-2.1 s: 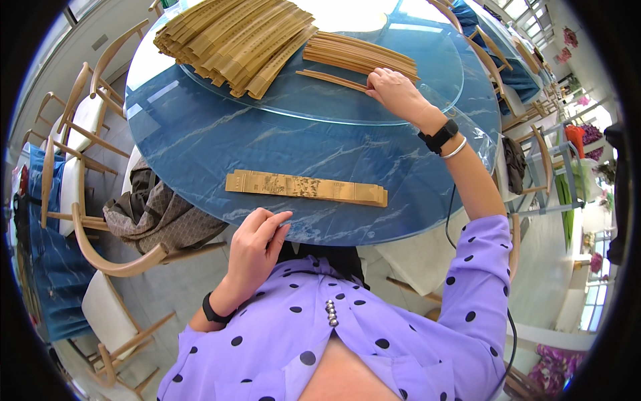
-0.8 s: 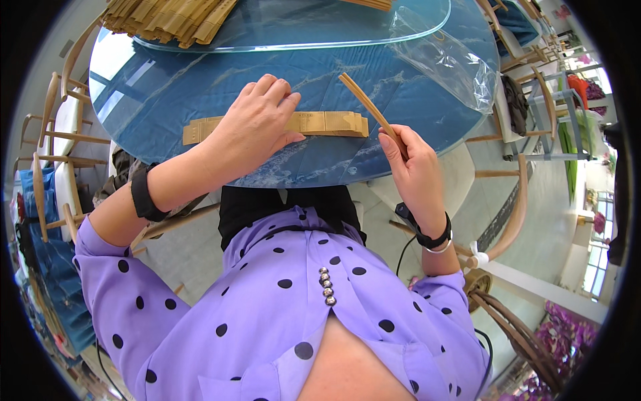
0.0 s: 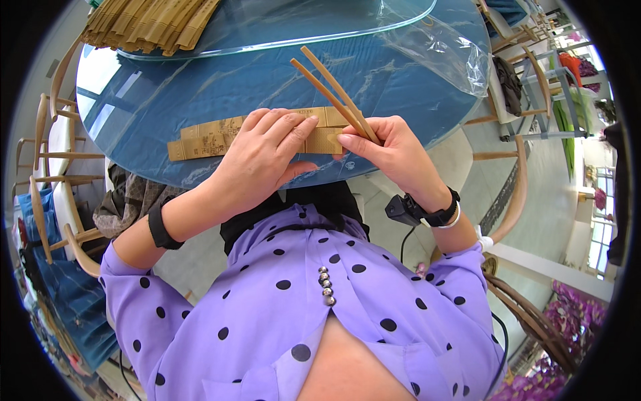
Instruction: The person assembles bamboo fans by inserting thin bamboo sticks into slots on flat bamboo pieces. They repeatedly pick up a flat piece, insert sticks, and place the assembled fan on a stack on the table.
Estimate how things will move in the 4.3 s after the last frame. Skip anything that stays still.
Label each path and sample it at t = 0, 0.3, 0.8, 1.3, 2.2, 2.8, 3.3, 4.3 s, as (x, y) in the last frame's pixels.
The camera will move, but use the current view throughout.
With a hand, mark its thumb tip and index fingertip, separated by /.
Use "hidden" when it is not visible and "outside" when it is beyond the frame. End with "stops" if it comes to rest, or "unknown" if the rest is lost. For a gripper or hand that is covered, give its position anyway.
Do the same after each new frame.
printed brown paper sleeve: (258, 142) (258, 127) (256, 125) (254, 131) (264, 130) (258, 119) (255, 117) (264, 123)
left hand: (307, 162)/(314, 118) (304, 145)/(311, 111) (300, 144)/(307, 109) (311, 155)/(321, 117) (315, 162)/(327, 130) (311, 142)/(321, 115) (305, 138)/(324, 111) (318, 156)/(327, 128)
right hand: (341, 137)/(335, 142) (340, 127)/(339, 132) (334, 124)/(326, 131) (331, 132)/(323, 137) (338, 150)/(334, 151) (331, 134)/(335, 130) (330, 127)/(336, 112) (335, 148)/(334, 134)

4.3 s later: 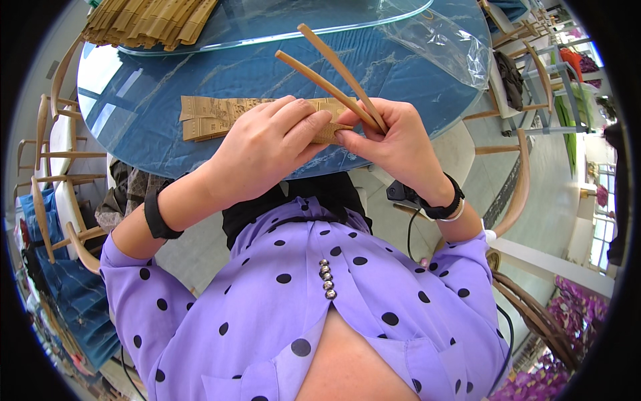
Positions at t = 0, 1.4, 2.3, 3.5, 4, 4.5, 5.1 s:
pair of wooden chopsticks: (373, 119) (395, 132) (326, 157) (304, 152) stops
printed brown paper sleeve: (265, 113) (249, 110) (205, 105) (174, 101) (177, 100) (172, 102) (176, 104)
left hand: (320, 147)/(329, 117) (285, 128)/(274, 84) (247, 131)/(260, 135) (198, 120)/(232, 133) (206, 116)/(240, 106) (205, 123)/(241, 124) (206, 117)/(242, 110)
right hand: (337, 137)/(336, 124) (370, 137)/(385, 123) (323, 168)/(329, 146) (357, 194)/(359, 175) (354, 195)/(353, 176) stops

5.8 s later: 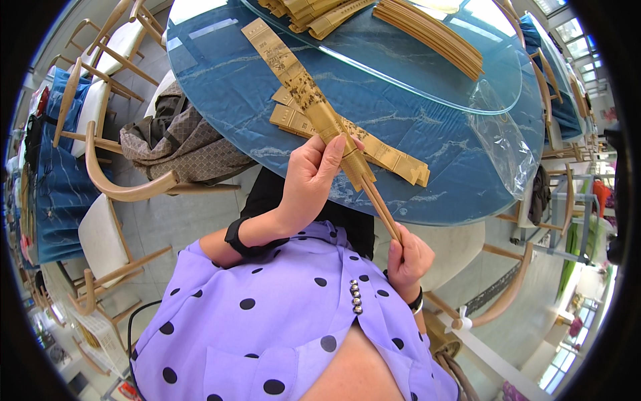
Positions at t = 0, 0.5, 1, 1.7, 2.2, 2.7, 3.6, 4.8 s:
pair of wooden chopsticks: (370, 190) (369, 197) (381, 211) (392, 233) (386, 225) (380, 217) (389, 227) hidden
printed brown paper sleeve: (309, 98) (307, 106) (319, 114) (327, 132) (328, 138) (310, 127) (324, 133) (325, 138)
left hand: (337, 137)/(358, 145) (327, 128)/(352, 141) (330, 128)/(357, 143) (335, 141)/(353, 154) (327, 132)/(353, 147) (296, 107)/(322, 119) (312, 111)/(342, 128) (317, 110)/(336, 131)
right hand: (390, 236)/(397, 221) (387, 237)/(396, 224) (387, 236)/(397, 224) (383, 234)/(394, 223) (383, 234)/(394, 224) (377, 239)/(393, 234) (376, 236)/(390, 233) (355, 235)/(374, 231)

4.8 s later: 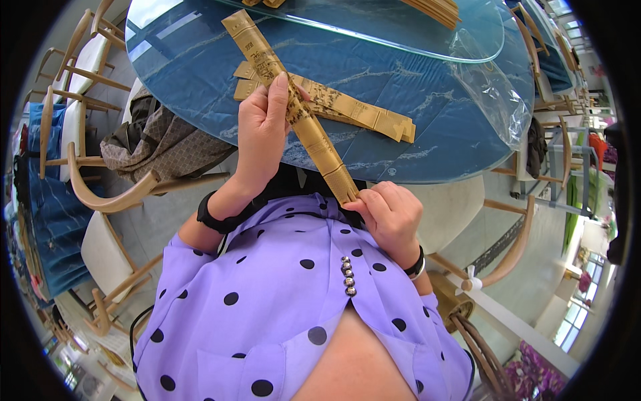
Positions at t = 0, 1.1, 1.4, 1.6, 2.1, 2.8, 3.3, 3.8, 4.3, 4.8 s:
printed brown paper sleeve: (292, 105) (310, 106) (305, 102) (309, 105) (317, 86) outside hidden hidden hidden hidden
left hand: (277, 77)/(303, 96) (308, 79)/(320, 108) (304, 77)/(318, 109) (307, 76)/(318, 106) (316, 70)/(323, 99) outside (306, 55)/(311, 23) (320, 118)/(322, 96) stops
right hand: (343, 204)/(362, 197) (331, 212)/(334, 201) (337, 210)/(335, 198) (333, 209)/(328, 195) (330, 202)/(334, 183) (428, 101)/(438, 97) (399, 5)/(408, 3) (388, 1)/outside (395, 6)/(399, 4) (392, 8)/(395, 7)

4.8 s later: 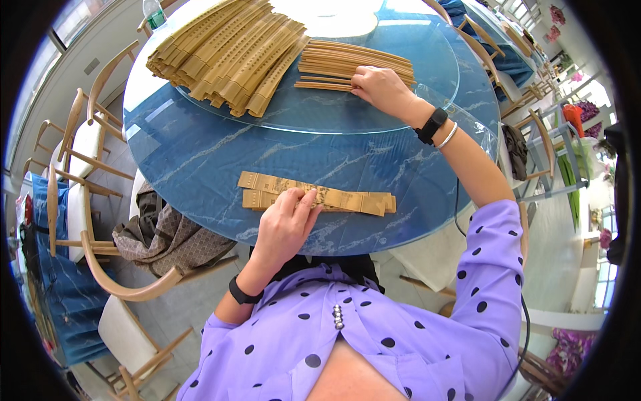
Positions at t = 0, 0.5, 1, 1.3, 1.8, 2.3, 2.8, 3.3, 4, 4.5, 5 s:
pair of wooden chopsticks: (353, 85) (368, 93) (379, 221) (378, 238) (382, 255) (416, 222) (406, 218) (397, 222) (394, 218) (430, 229) (429, 228)
printed brown paper sleeve: (312, 193) (312, 193) (312, 193) (312, 193) (312, 193) (315, 192) (320, 204) (310, 222) (307, 218) (302, 219) (301, 222)
left hand: (317, 208)/(313, 191) (313, 204)/(312, 186) (314, 212)/(292, 175) (296, 211)/(319, 201) (290, 228)/(347, 196) (358, 213)/(364, 189) (359, 222)/(365, 201) (365, 245)/(371, 214) (359, 242)/(371, 216) (358, 234)/(364, 209) (359, 236)/(358, 208)
right hand: (356, 89)/(358, 86) (374, 98)/(369, 93) (374, 227)/(364, 206) (361, 248)/(374, 229) (354, 263)/(375, 253) (402, 219)/(409, 224) (387, 215)/(385, 212) (377, 231)/(372, 226) (373, 234)/(376, 228) (418, 233)/(433, 222) (414, 231)/(427, 222)

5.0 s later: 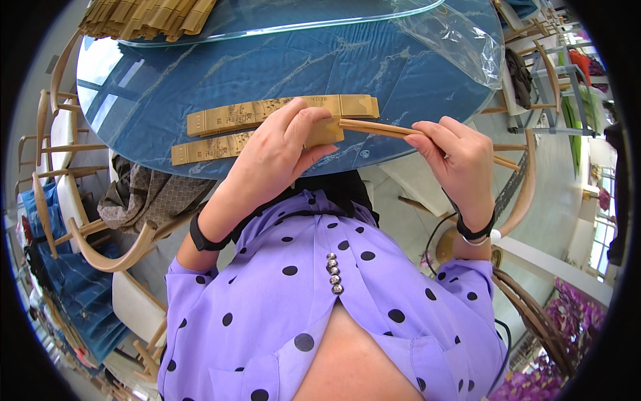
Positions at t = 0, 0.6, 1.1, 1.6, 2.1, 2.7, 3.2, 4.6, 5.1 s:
pair of wooden chopsticks: (425, 137) (417, 145) (410, 149) (375, 159) (358, 152) (320, 138) (333, 142) (333, 144) (346, 152)
printed brown paper sleeve: (255, 141) (256, 140) (257, 138) (235, 123) (245, 100) (189, 100) (204, 96) (216, 97) (228, 102)
left hand: (331, 150)/(325, 112) (335, 153)/(327, 117) (339, 158)/(318, 113) (284, 142)/(297, 132) (293, 124)/(310, 145) (222, 105)/(251, 112) (243, 110)/(272, 120) (247, 109)/(279, 105) (248, 113)/(277, 113)
right hand: (405, 141)/(422, 131) (396, 150)/(407, 138) (385, 153)/(398, 139) (360, 169)/(370, 145) (339, 155)/(353, 145) (369, 167)/(376, 160) (376, 176)/(385, 171) (366, 174)/(377, 166) (363, 172)/(373, 165)

